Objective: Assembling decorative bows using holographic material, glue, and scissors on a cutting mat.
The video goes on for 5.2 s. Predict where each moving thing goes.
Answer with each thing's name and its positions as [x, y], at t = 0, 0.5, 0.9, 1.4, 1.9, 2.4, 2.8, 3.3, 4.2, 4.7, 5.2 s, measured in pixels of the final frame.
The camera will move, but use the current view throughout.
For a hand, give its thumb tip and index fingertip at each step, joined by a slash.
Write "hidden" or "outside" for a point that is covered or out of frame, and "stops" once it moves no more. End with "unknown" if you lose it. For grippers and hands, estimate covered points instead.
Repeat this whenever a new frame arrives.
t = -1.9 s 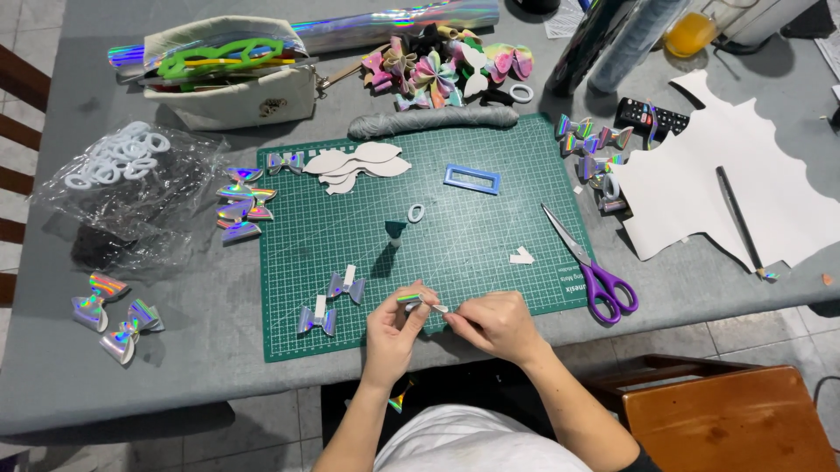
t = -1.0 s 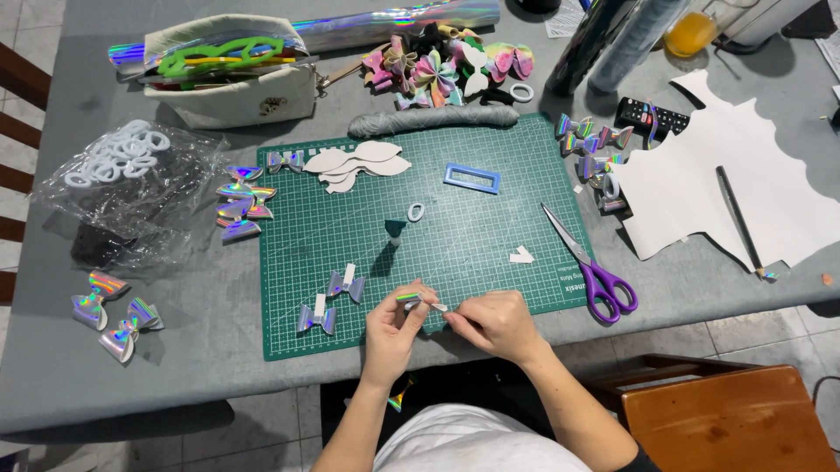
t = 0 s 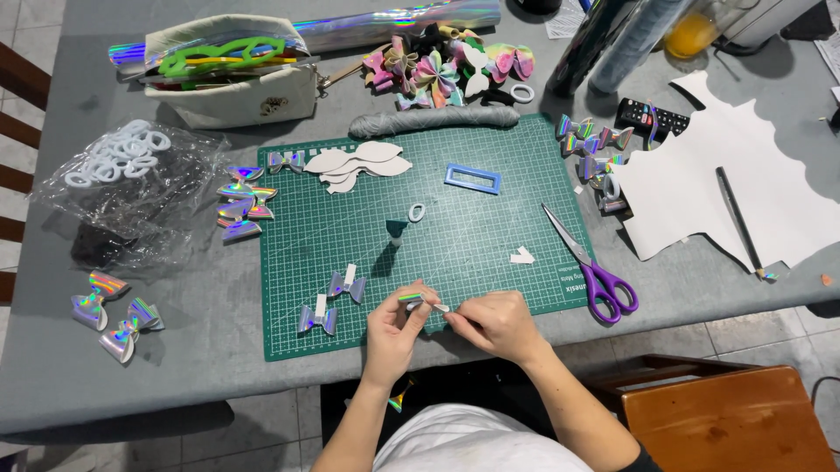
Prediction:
holographic bow with white hair tie: [424, 303] [426, 302] [433, 292] [437, 281] [436, 281] [440, 291] [440, 296] [439, 303] stops
left hand: [430, 304]/[434, 299] [432, 303]/[435, 298] [438, 295]/[441, 290] [440, 285]/[446, 280] [444, 296]/[444, 271] [441, 304]/[438, 282] [442, 305]/[436, 292] [439, 309]/[435, 292] [442, 309]/[436, 299] stops
right hand: [447, 317]/[462, 321] [448, 318]/[463, 321] [453, 317]/[465, 318] [453, 295]/[461, 277] [451, 292]/[460, 278] [451, 296]/[459, 285] [453, 301]/[461, 291] [453, 302]/[461, 292] [455, 310]/[465, 292] [457, 311]/[465, 297] [461, 314]/[466, 304]

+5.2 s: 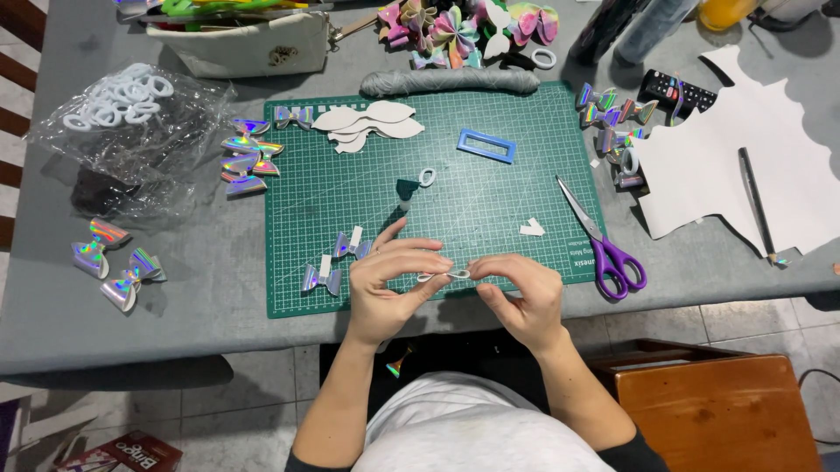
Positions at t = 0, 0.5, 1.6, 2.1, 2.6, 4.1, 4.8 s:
holographic bow with white hair tie: [445, 275] [444, 276] [443, 278] [444, 276] [444, 278] [453, 293] [457, 291]
left hand: [450, 278]/[443, 272] [449, 279]/[441, 272] [448, 279]/[441, 273] [449, 279]/[442, 273] [447, 280]/[441, 274] [457, 297]/[452, 286] [460, 298]/[459, 288]

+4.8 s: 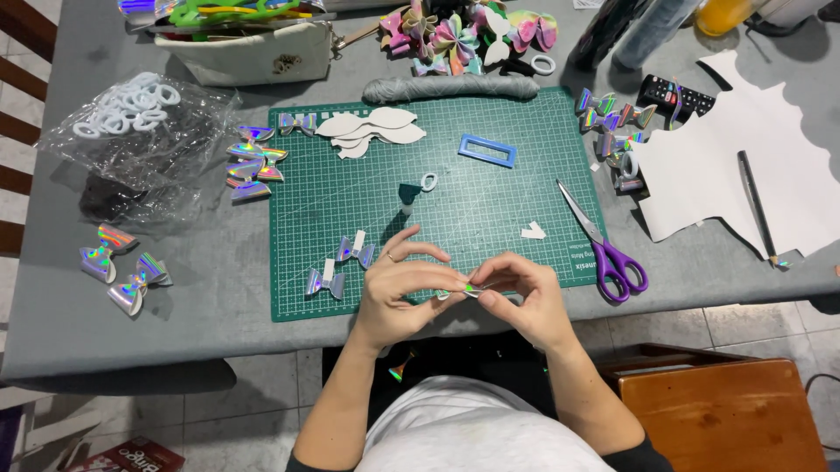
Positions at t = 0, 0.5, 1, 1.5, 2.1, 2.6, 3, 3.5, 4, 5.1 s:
holographic bow with white hair tie: [458, 291] [457, 276] [456, 269] [454, 266] [458, 276] [467, 284] [470, 293] [474, 296] stops
left hand: [461, 298]/[460, 288] [470, 295]/[459, 256] [384, 259]/[412, 251] [456, 285]/[452, 261] [452, 284]/[452, 265] [458, 291]/[457, 277] [459, 296]/[462, 281] [460, 298]/[463, 281] [465, 301]/[467, 284] [467, 300]/[469, 283]
right hand: [481, 295]/[480, 279] [485, 278]/[481, 270] [483, 270]/[480, 264] [471, 285]/[485, 255] [478, 285]/[486, 264] [470, 291]/[475, 270] [472, 295]/[481, 279] [473, 294]/[484, 282] stops

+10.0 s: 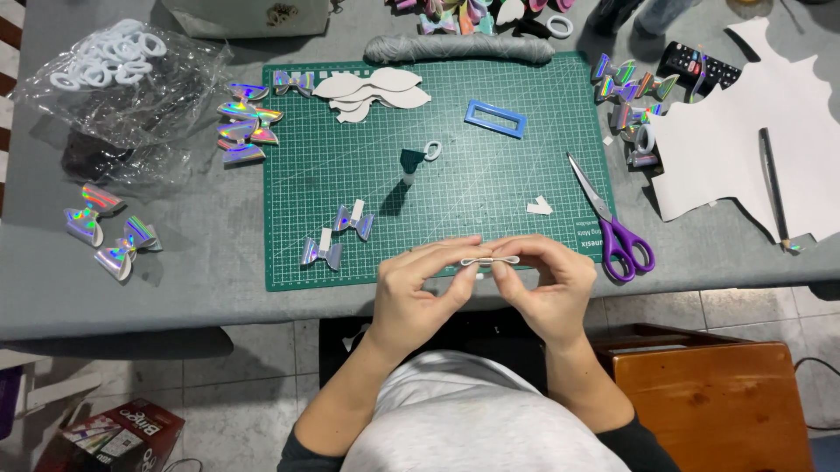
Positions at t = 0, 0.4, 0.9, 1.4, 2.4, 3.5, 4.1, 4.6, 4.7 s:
holographic bow with white hair tie: [490, 260] [480, 255] [474, 247] [547, 177] [650, 99] stops
holographic bow with white center strip: [322, 252] [322, 252] [322, 252] [322, 252] [322, 252] [429, 269] [440, 260] [441, 253] [443, 252]
left hand: [473, 269]/[479, 249] [453, 253]/[452, 216] [457, 251]/[457, 222] [447, 265]/[433, 221] [347, 273]/[319, 245] [429, 283]/[432, 286] [409, 259]/[400, 235] [443, 267]/[433, 249] [443, 267]/[435, 251]
right hand: [496, 263]/[502, 249] [493, 254]/[499, 238] [477, 267]/[494, 232] [565, 199]/[571, 172] [695, 109]/[693, 96] [460, 270]/[433, 247] [452, 268]/[459, 237] [458, 257]/[469, 228] [462, 257]/[471, 229]

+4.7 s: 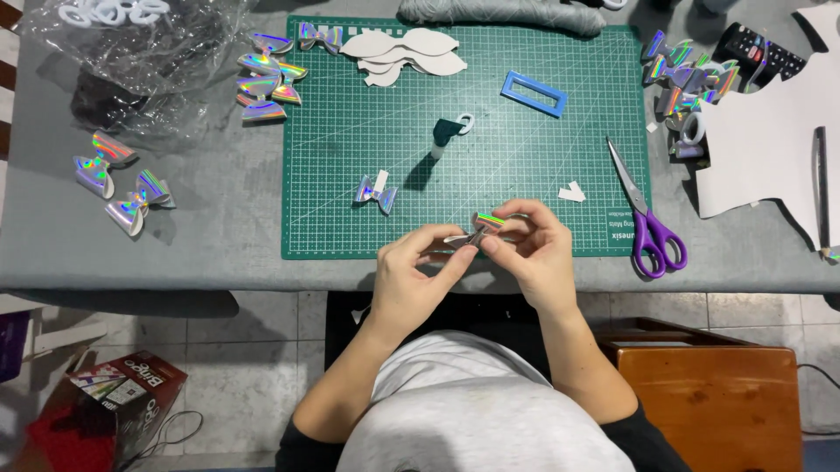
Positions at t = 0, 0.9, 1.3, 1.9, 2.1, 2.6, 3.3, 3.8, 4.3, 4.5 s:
holographic bow with white center strip: [472, 236] [491, 247] [487, 235] [491, 236] [493, 238] [489, 260] [485, 236] [485, 236] stops
left hand: [470, 252]/[462, 233] [474, 253]/[475, 228] [480, 247]/[478, 227] [477, 245]/[485, 230] [476, 246]/[485, 233] [477, 266]/[488, 262] [476, 246]/[479, 228] stops
right hand: [488, 241]/[500, 212] [493, 256]/[485, 239] [486, 238]/[489, 225] [498, 239]/[501, 234] [499, 239]/[503, 234] [495, 262]/[490, 246] [493, 242]/[500, 229] stops

